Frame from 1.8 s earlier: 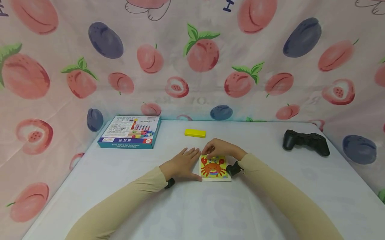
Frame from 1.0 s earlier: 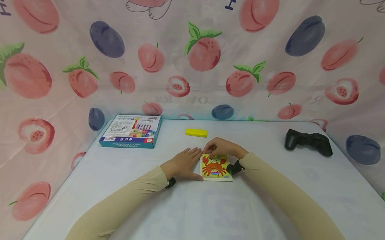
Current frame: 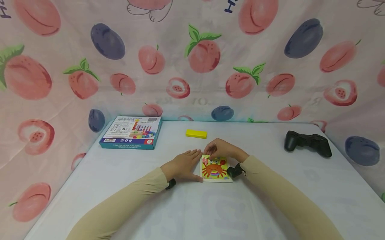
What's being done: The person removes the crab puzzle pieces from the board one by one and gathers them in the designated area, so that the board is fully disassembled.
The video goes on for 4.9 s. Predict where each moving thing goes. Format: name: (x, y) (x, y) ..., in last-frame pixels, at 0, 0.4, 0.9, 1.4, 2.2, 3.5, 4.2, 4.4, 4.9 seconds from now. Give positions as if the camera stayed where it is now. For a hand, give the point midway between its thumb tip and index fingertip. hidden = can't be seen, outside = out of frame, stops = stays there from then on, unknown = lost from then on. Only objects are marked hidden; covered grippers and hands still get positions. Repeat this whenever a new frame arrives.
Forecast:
puzzle piece with crab's left claw: (206, 159) (206, 160) (206, 159) (219, 155) (237, 149) (243, 157) (242, 158) hidden hidden
right hand: (207, 157) (208, 156) (208, 156) (221, 152) (240, 147) (245, 156) (227, 150) (219, 155) (212, 160)

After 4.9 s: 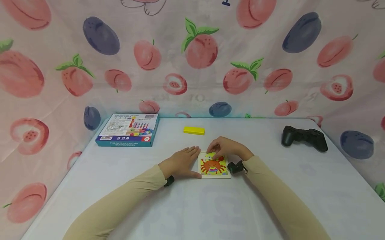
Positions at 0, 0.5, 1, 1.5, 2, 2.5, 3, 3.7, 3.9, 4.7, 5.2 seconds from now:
puzzle piece with crab's eyes: (212, 156) (211, 156) (211, 155) (212, 155) (212, 155) (211, 155) (211, 155) (211, 155) (211, 155) (213, 154) (229, 148)
right hand: (210, 156) (209, 157) (211, 156) (211, 156) (211, 156) (211, 157) (211, 155) (215, 155) (215, 155) (217, 152) (233, 147)

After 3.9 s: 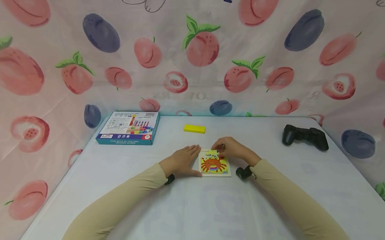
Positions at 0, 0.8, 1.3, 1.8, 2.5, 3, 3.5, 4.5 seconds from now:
puzzle piece with crab's eyes: (212, 153) (213, 152) (230, 147) (252, 147) (252, 150) (252, 149) (252, 150) hidden
right hand: (215, 153) (217, 151) (234, 146) (255, 146) (255, 150) (254, 150) (254, 148) (219, 156)

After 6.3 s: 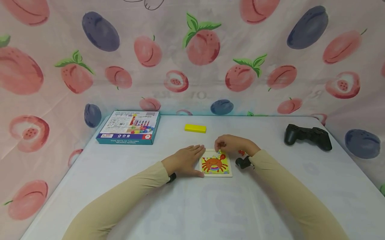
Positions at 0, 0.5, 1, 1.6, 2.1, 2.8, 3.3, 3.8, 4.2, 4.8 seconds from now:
puzzle piece with crab's right claw: (223, 156) (223, 155) (223, 155) (223, 155) (223, 155) (223, 155) (232, 151) (255, 147) (266, 148) (267, 151)
right hand: (220, 151) (220, 154) (221, 154) (223, 155) (223, 154) (224, 155) (234, 151) (257, 146) (268, 147) (269, 151)

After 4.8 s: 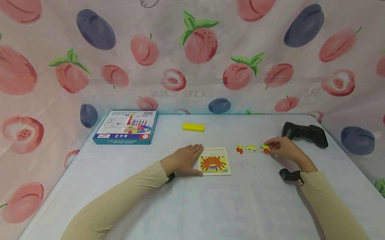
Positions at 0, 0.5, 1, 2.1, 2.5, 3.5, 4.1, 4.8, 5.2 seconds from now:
right hand: (267, 149) (265, 149) (264, 147) (209, 157) (207, 160) stops

